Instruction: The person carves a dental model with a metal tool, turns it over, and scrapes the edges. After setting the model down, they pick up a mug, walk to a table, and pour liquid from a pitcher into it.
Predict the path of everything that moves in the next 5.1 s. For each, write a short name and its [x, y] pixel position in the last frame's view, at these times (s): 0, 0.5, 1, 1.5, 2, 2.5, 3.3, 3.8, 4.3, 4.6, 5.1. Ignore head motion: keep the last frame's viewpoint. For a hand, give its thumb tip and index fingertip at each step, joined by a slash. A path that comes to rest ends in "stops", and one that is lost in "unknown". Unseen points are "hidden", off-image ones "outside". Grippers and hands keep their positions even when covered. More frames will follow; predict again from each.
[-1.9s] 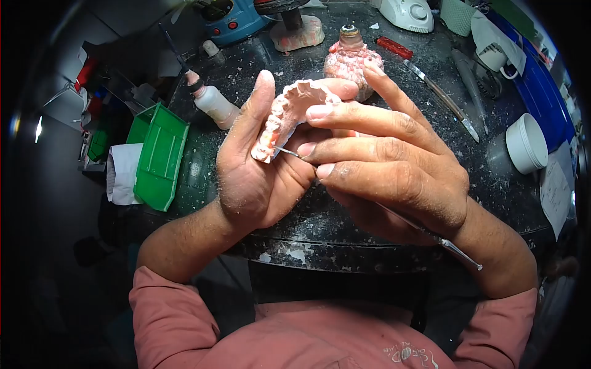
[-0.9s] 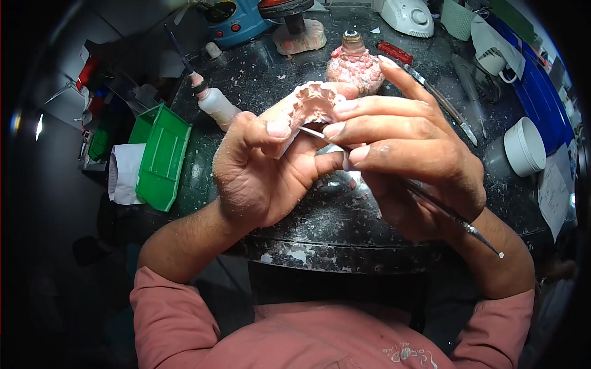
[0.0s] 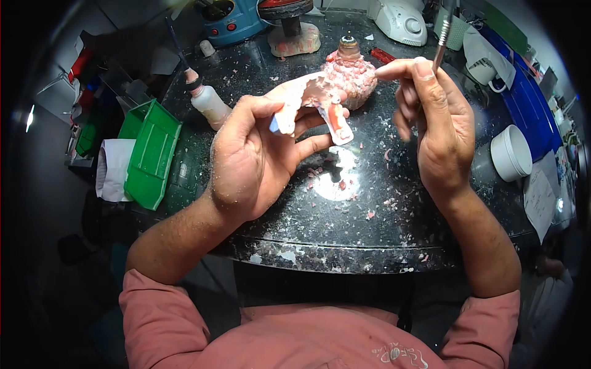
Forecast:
horseshoe-shaped dental model with wax: [312, 100] [278, 113] [289, 123] [292, 125] stops
metal carving tool: [441, 51] [414, 95] [401, 161] [404, 146] [402, 151] stops
left hand: [270, 90]/[324, 79] [224, 73]/[313, 105] [227, 79]/[317, 101] [237, 84]/[327, 107] [237, 82]/[325, 107] [236, 84]/[325, 107] [238, 84]/[328, 106] [236, 84]/[325, 107] [231, 83]/[318, 102] [227, 82]/[313, 95] [228, 84]/[314, 95]
right hand: [412, 70]/[376, 73] [412, 81]/[361, 79] [350, 153]/[343, 137] [356, 138]/[356, 138] [351, 146]/[347, 143] [352, 151]/[346, 146] [356, 146]/[348, 139] [352, 152]/[343, 147] [355, 148]/[346, 148] [354, 153]/[343, 151] [353, 155]/[342, 151]

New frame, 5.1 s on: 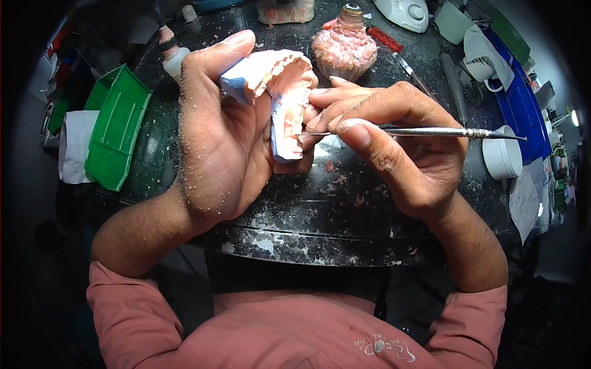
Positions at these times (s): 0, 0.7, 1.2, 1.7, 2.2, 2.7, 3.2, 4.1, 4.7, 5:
horseshoe-shaped dental model with wax: [282, 90] [281, 85] [282, 70] [279, 71] [262, 63] [266, 63] [267, 62] [269, 66] [268, 61] [260, 54]
metal carving tool: [417, 132] [419, 124] [411, 41] [445, 38] [453, 100] [448, 101] [456, 115] [459, 101] [447, 117] [494, 91]
left hand: [206, 35]/[309, 59] [218, 33]/[320, 65] [227, 41]/[315, 44] [217, 55]/[307, 33] [207, 35]/[294, 37] [215, 30]/[296, 42] [220, 26]/[293, 41] [217, 31]/[294, 44] [223, 25]/[300, 37] [199, 4]/[309, 16]
right hand: [358, 130]/[343, 125] [362, 132]/[346, 118] [381, 69]/[361, 46] [413, 61]/[378, 50] [382, 93]/[377, 82] [362, 97]/[360, 86] [358, 124]/[355, 106] [365, 103]/[363, 86] [353, 111]/[356, 92] [462, 74]/[403, 46]

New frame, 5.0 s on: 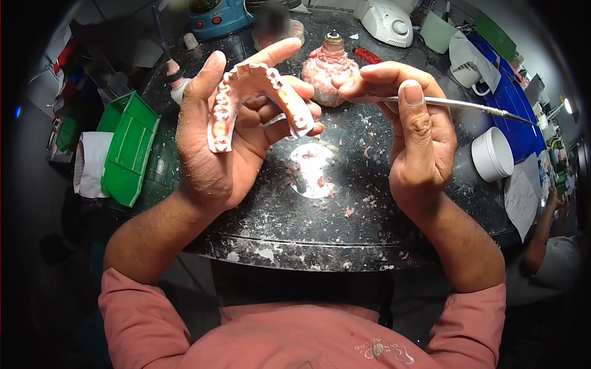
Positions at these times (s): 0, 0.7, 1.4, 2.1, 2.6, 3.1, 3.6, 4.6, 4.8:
horseshoe-shaped dental model with wax: [254, 90] [252, 89] [250, 90] [352, 146] [324, 94] [328, 96] [332, 101] [420, 163] [406, 154]
metal carving tool: [441, 101] [396, 53] [311, 181] [308, 190] stops
pink dental model with blue base: hidden hidden [260, 155] [260, 155] hidden hidden hidden [242, 153] [228, 126]
left hand: [202, 52]/[294, 52] [197, 54]/[304, 69] [194, 56]/[289, 58] [316, 119]/[346, 116] [309, 108]/[319, 69] [311, 107]/[314, 64] [320, 134]/[297, 44] [250, 172]/[238, 124] [221, 137]/[232, 108]
right hand: [421, 90]/[370, 73] [394, 90]/[354, 73] [315, 176]/[324, 164] [360, 93]/[332, 72] [353, 120]/[355, 78] [357, 120]/[366, 58] [404, 46]/[342, 83] [476, 171]/[423, 149] [463, 170]/[406, 132]

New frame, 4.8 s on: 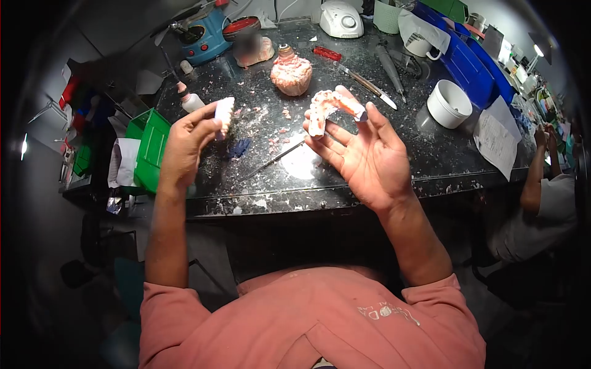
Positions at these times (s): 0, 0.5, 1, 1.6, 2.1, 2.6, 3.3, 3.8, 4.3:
horseshoe-shaped dental model with wax: [332, 106] [273, 136] [273, 145] [301, 158] [300, 165] [304, 181] [300, 194] [308, 175] [329, 184]
pink dental model with blue base: [223, 117] [246, 133] [248, 138] [284, 133] [286, 138] [289, 151] [286, 160] [309, 143] [327, 148]
left hand: [220, 123]/[226, 108] [232, 153]/[246, 110] [237, 164]/[244, 108] [289, 172]/[276, 111] [304, 180]/[276, 118] [305, 201]/[279, 131] [299, 221]/[275, 139] [303, 195]/[287, 123] [320, 205]/[298, 126]
right hand: [376, 104]/[334, 94] [274, 182]/[287, 102] [282, 189]/[283, 113] [284, 193]/[322, 121] [310, 174]/[329, 123] [318, 189]/[317, 94] [321, 221]/[314, 118] [322, 181]/[332, 109] [340, 192]/[335, 118]

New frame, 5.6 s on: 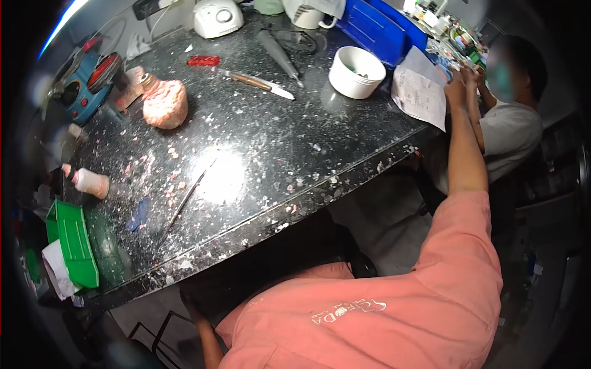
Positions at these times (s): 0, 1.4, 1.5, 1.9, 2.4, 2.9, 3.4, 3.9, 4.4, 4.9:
white paper slip: [420, 89] [402, 24] [393, 19] stops
green plastic bin with paper: [70, 247] [70, 247] [70, 247] [70, 247] [70, 247] [70, 247] [70, 247] [70, 249] [66, 223] [62, 230]
left hand: [187, 299]/[181, 291] [186, 295]/[186, 287] [185, 294]/[187, 286] [183, 296]/[194, 287] [190, 283]/[178, 283] [187, 273]/[181, 265] [202, 284]/[188, 283] [63, 265]/[43, 263] [56, 240]/[39, 229] unknown
right hand: [451, 80]/[448, 65] [410, 34]/[402, 24] [405, 51]/[392, 36] [439, 58]/[443, 30] [278, 264]/[270, 256] [284, 209]/[283, 192] [288, 197]/[283, 179] [288, 201]/[282, 188] [284, 201]/[281, 185] [281, 249]/[279, 230]

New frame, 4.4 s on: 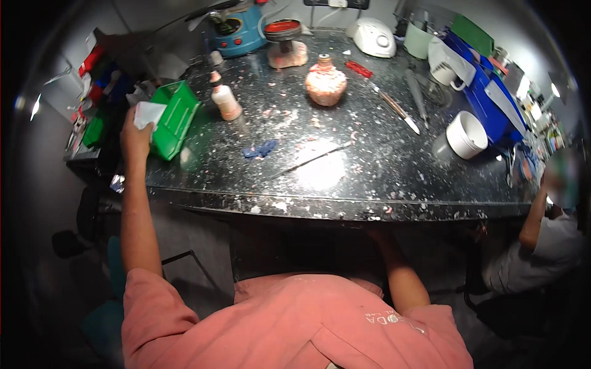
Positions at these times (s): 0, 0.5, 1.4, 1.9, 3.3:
green plastic bin with paper: [168, 118] [159, 128] stops
left hand: [150, 123]/[139, 104] [121, 136]/[109, 124] [184, 150]/[187, 141] [179, 182]/[183, 176] [279, 259]/[294, 253]
right hand: [361, 215]/[366, 201] [342, 248]/[349, 233] [340, 246]/[342, 240] [337, 253]/[337, 244] [457, 68]/[455, 84]

